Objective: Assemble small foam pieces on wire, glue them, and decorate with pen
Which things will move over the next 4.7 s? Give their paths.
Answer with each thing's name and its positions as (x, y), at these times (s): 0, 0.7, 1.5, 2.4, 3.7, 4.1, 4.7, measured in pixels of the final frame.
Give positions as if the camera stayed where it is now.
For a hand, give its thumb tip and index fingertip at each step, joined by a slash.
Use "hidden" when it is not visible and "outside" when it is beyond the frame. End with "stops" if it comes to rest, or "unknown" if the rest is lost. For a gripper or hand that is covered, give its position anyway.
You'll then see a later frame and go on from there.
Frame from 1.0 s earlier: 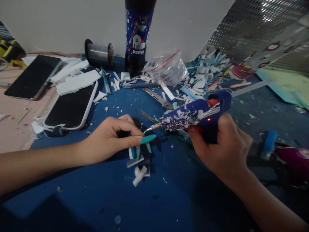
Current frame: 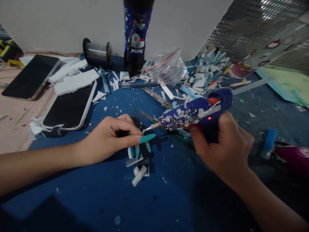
blue hot glue gun: (198, 114) (197, 114) (199, 114) (201, 113) (241, 112) (247, 118) (244, 124)
small teal, grey and white foam figure on wire: (137, 157) (138, 158) (137, 155) (137, 155) (138, 163) (140, 171) (139, 174)
left hand: (142, 139)/(142, 145) (144, 140)/(142, 147) (142, 137)/(144, 141) (141, 135)/(144, 140) (143, 142)/(140, 150) (146, 151)/(143, 156) (147, 156)/(145, 158)
right hand: (191, 123)/(207, 130) (191, 123)/(212, 134) (189, 122)/(212, 132) (191, 123)/(205, 118) (231, 118)/(238, 113) (232, 111)/(249, 115) (139, 120)/(132, 116)

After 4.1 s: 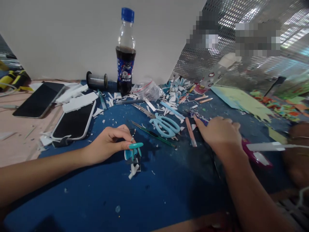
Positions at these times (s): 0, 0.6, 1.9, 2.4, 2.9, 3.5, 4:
small teal, grey and white foam figure on wire: (134, 158) (133, 158) (141, 141) (143, 145) stops
left hand: (137, 144)/(135, 149) (137, 146)/(137, 149) (133, 132)/(133, 139) (133, 136)/(132, 143) (135, 138)/(132, 145) (135, 140)/(135, 143) (137, 139)/(135, 144)
right hand: (192, 117)/(203, 118) (131, 124)/(126, 122) (137, 116)/(134, 121) (135, 118)/(139, 129) (133, 119)/(135, 115) (130, 123)/(130, 119) (130, 123)/(131, 119)

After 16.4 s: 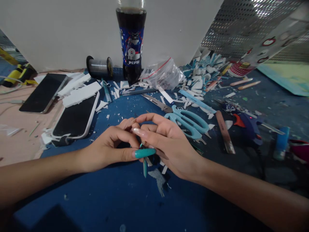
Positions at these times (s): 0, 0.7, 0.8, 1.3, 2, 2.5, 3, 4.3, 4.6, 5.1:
right hand: (135, 127)/(137, 122) (135, 131)/(136, 125) (136, 131)/(135, 125) (137, 134)/(136, 126) stops

